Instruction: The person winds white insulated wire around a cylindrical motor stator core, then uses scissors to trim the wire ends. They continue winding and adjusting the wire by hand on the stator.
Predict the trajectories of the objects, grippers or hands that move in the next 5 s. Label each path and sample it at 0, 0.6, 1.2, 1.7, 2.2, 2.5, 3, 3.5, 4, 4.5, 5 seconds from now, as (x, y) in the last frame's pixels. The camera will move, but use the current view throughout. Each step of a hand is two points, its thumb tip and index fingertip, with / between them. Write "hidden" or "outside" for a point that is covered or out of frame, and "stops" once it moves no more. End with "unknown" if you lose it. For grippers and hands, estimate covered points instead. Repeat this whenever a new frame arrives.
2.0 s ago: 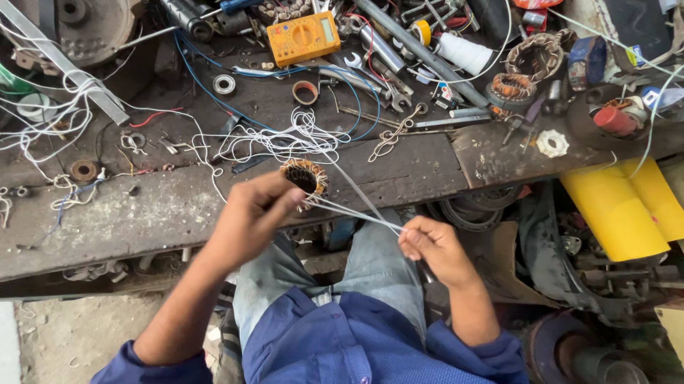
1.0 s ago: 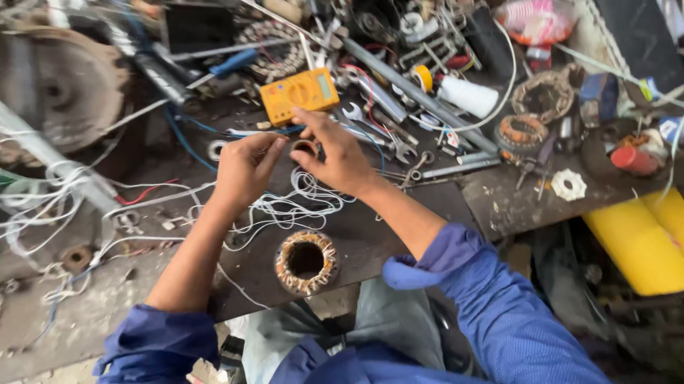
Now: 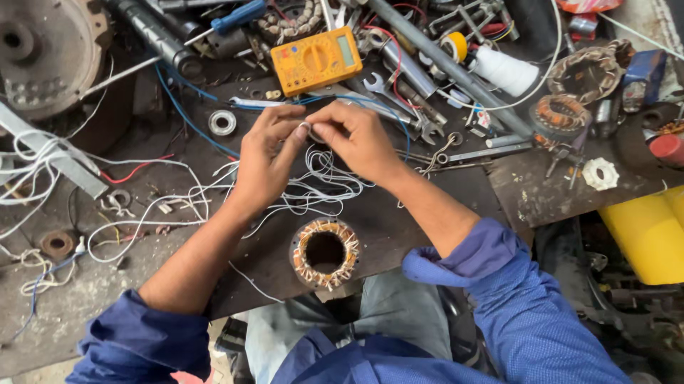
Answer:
tangled length of white wire: (313, 183) (306, 190) (285, 196) (294, 195) (297, 194) (296, 195) (299, 195) (302, 194) (305, 188) stops
left hand: (306, 127)/(310, 121) (297, 127)/(305, 107) (221, 88)/(204, 64) (269, 123)/(271, 132) (288, 145)/(292, 136) (275, 138)/(274, 132) (288, 144)/(280, 144) (291, 139)/(290, 131) (295, 130)/(279, 104) (311, 146)/(303, 140) (294, 141)/(292, 134)
right hand: (315, 129)/(310, 118) (312, 144)/(303, 132) (343, 103)/(347, 132) (321, 122)/(319, 125) (305, 154)/(291, 124) (313, 149)/(304, 140) (300, 157)/(304, 164) (310, 146)/(303, 117) (311, 132)/(315, 144) (310, 141)/(312, 137) (307, 144)/(304, 129)

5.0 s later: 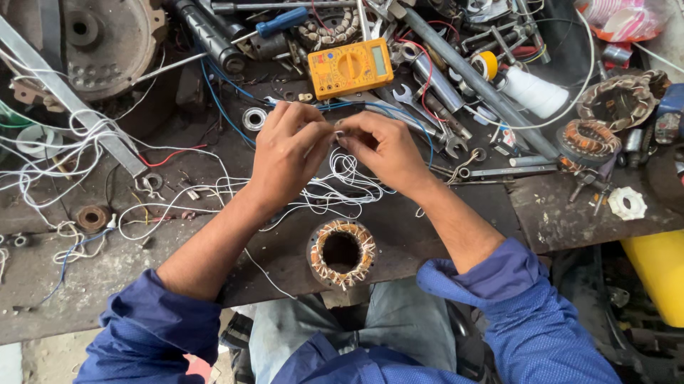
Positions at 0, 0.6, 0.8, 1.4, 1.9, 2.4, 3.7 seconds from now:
tangled length of white wire: (337, 186) (338, 188) (338, 189) (327, 192) (322, 195) (323, 191) (333, 190)
left hand: (330, 137)/(330, 130) (337, 142)/(329, 138) (343, 143)/(338, 136) (357, 151)/(355, 148) (360, 153)/(360, 147) (359, 154)/(358, 148) (346, 145)/(362, 129)
right hand: (341, 142)/(340, 126) (340, 142)/(343, 114) (340, 146)/(346, 105) (342, 152)/(341, 131) (338, 150)/(340, 132) (337, 148)/(338, 135) (346, 148)/(347, 131)

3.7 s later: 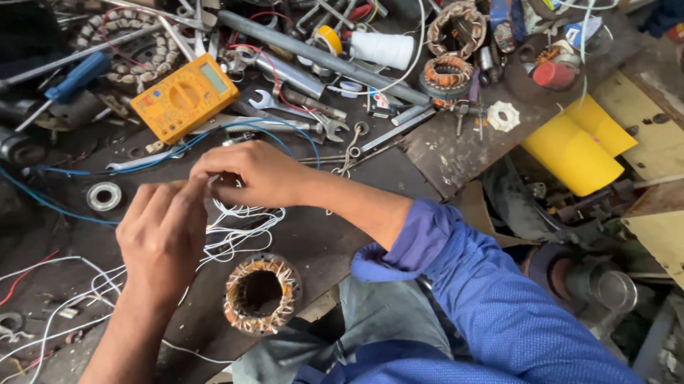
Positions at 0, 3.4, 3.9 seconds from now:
tangled length of white wire: (235, 229) (178, 213) (178, 213)
left hand: (201, 196)/(205, 176) (93, 288)/(98, 298) (100, 289)/(105, 285)
right hand: (209, 195)/(201, 177) (411, 251)/(411, 241) (383, 299)/(379, 285)

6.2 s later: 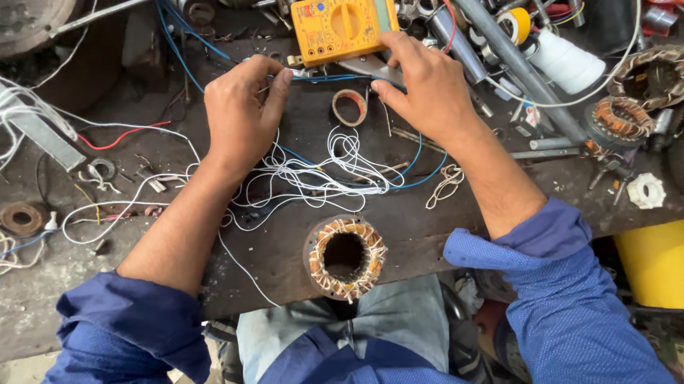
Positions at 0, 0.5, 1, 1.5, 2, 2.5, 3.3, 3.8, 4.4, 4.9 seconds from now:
tangled length of white wire: (318, 179) (329, 175) (335, 172) (352, 170) (336, 179) (316, 170) (317, 162) (283, 147) (215, 112) (230, 93)
left hand: (293, 68)/(281, 73) (323, 97)/(313, 97) (331, 107)/(324, 104) (327, 116)/(335, 103) (336, 116)/(336, 110) (264, 65)/(259, 52) (293, 139)/(296, 129) (223, 85)/(237, 68) (314, 169)/(311, 153) (192, 53)/(175, 17)
right hand: (376, 87)/(385, 41) (358, 95)/(361, 65) (341, 127)/(348, 121) (371, 112)/(355, 122) (353, 152)/(355, 143) (379, 88)/(383, 66) (347, 113)/(353, 88) (347, 172)/(354, 160) (345, 203)/(343, 186) (477, 4)/(467, 27)

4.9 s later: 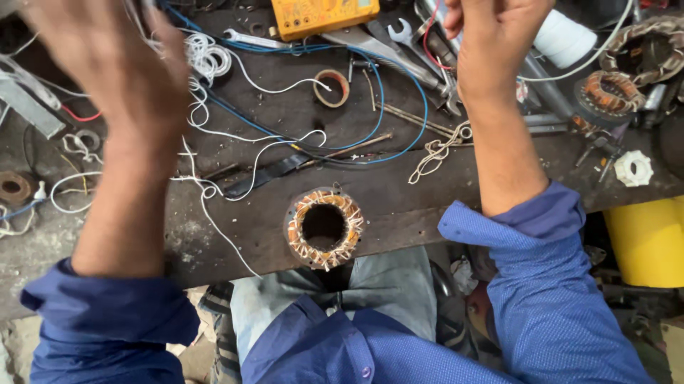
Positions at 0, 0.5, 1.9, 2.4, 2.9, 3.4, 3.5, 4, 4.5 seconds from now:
tangled length of white wire: (196, 69) (172, 52) (201, 57) (199, 47) (206, 63) stops
left hand: (152, 25)/outside (285, 91)/(265, 75) (314, 120)/(297, 110) (329, 131)/(315, 119) (328, 118)/(317, 105) (333, 120)/(328, 99) (334, 119)/(327, 99) (335, 117)/(319, 104) (330, 123)/(321, 73)
right hand: outside (341, 103)/(352, 89) (322, 168)/(338, 149) (335, 198)/(335, 182) outside outside outside outside outside

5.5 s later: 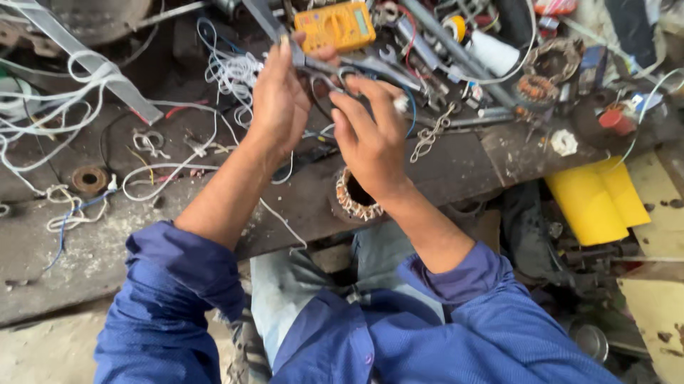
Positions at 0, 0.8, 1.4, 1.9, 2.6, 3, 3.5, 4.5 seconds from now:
copper-wound motor stator with white lacing: (356, 195) (356, 195) (356, 195) (356, 195) (356, 195) (356, 195) (356, 195) (344, 181)
large metal scissors: (299, 59) (345, 91) (333, 89) (343, 102) (341, 102) (341, 101) (337, 103) (439, 233)
left hand: (281, 50)/(302, 41) (338, 76)/(349, 70) (348, 90)/(343, 87) (340, 86)/(352, 111) (349, 98)/(353, 122) (344, 95)/(349, 124) (324, 78)/(337, 102) (350, 169)/(361, 149)
right hand: (335, 111)/(335, 93) (382, 137)/(367, 127) (356, 140)/(363, 115) (374, 151)/(384, 127) (360, 116)/(364, 107) (360, 118)/(362, 110) (384, 159)/(389, 145) (487, 271)/(450, 272)

